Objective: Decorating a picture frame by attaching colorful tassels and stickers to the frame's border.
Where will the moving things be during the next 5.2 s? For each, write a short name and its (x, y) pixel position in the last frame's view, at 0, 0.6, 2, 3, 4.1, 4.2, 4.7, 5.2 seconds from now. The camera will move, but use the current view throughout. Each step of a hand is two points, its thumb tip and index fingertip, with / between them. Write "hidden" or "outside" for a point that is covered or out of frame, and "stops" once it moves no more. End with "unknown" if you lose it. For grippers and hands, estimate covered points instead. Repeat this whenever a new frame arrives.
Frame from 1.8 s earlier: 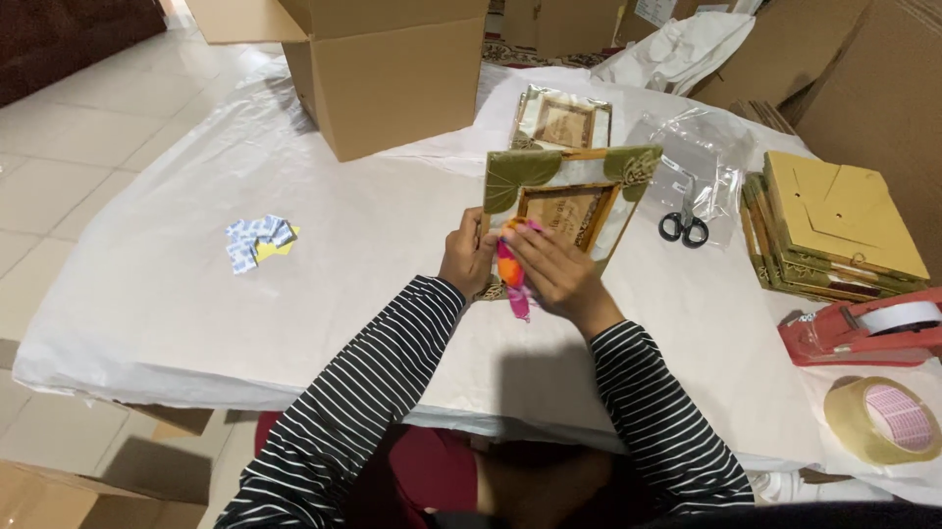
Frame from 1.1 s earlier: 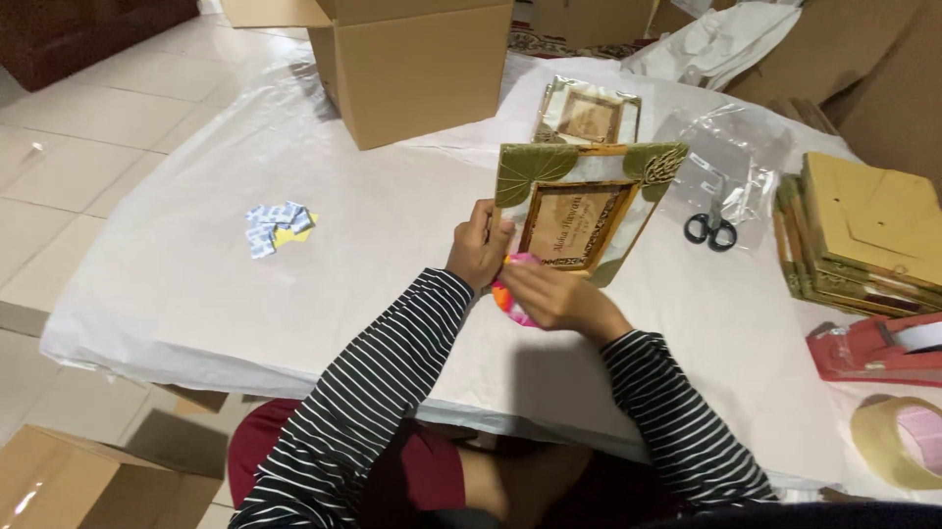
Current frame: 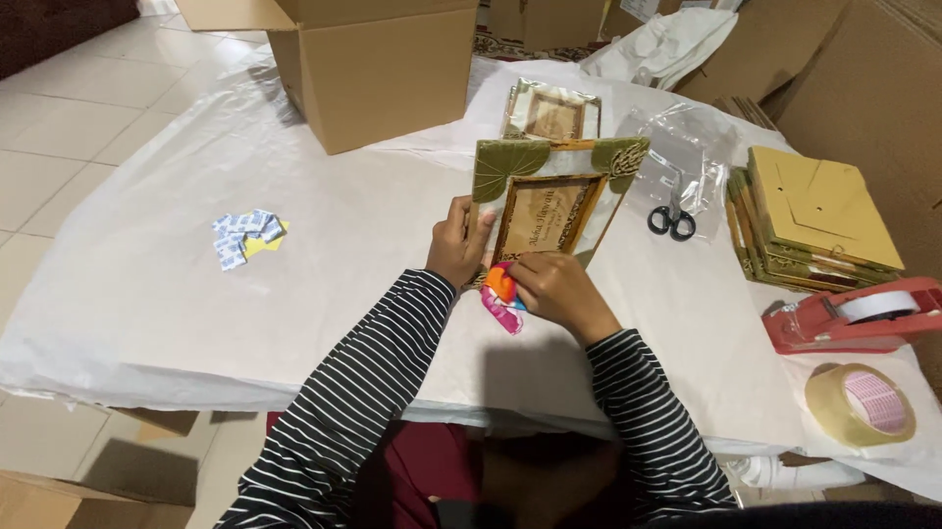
green and white picture frame with leaf corners: (548, 215) (543, 212) (541, 216) (534, 214) (531, 212) stops
pink, orange and blue cloth: (502, 295) (528, 261) (502, 228) (514, 222) (547, 220) (544, 220) (544, 215) (492, 237)
left hand: (487, 216)/(481, 207) (487, 214)/(480, 207) (480, 218)/(476, 210) (471, 217)/(471, 209) stops
right hand: (512, 280)/(515, 279) (550, 248)/(546, 241) (520, 199)/(511, 192) (526, 218)/(525, 187) (568, 204)/(563, 198) (558, 211)/(561, 197) (560, 202)/(553, 199) (494, 228)/(493, 232)

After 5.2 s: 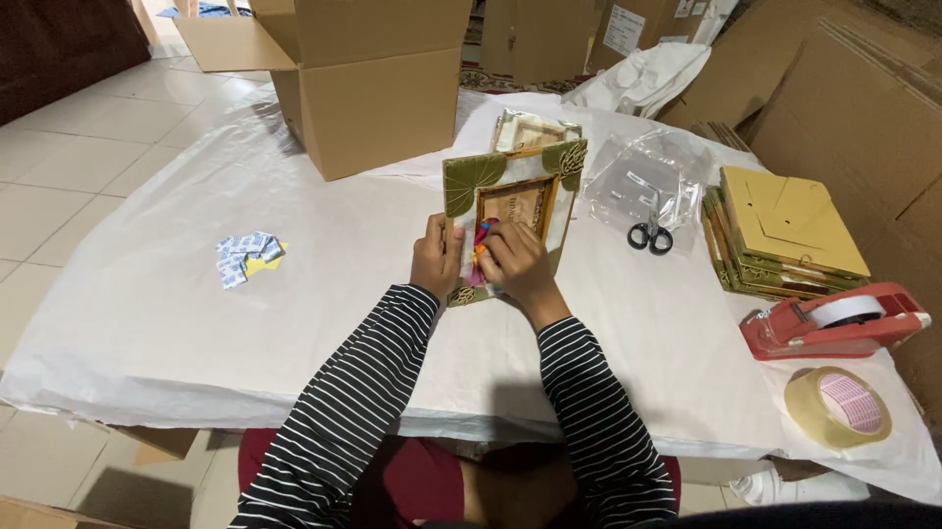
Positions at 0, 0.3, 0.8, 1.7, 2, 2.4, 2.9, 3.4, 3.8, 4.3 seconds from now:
green and white picture frame with leaf corners: (512, 225) (512, 224) (516, 226) (513, 222) (511, 221) (504, 218) (495, 213) (504, 214) (533, 230) (536, 234)
pink, orange and blue cloth: (483, 250) (530, 226) (485, 255) (494, 259) (496, 274) (476, 262) (487, 265) (523, 250) (525, 246) (554, 233)
left hand: (458, 229)/(459, 221) (461, 229)/(461, 223) (459, 229)/(459, 224) (467, 232)/(454, 217) (461, 230)/(453, 217) (456, 230)/(448, 218) (451, 228)/(445, 216) (455, 229)/(453, 223) (481, 255)/(470, 249) (480, 260)/(466, 262)
right hand: (484, 241)/(484, 245) (539, 219)/(538, 223) (492, 248)/(488, 252) (498, 256)/(494, 257) (509, 257)/(509, 260) (474, 260)/(475, 258) (481, 260)/(480, 258) (528, 234)/(530, 232) (540, 247)/(529, 243) (574, 222)/(559, 211)

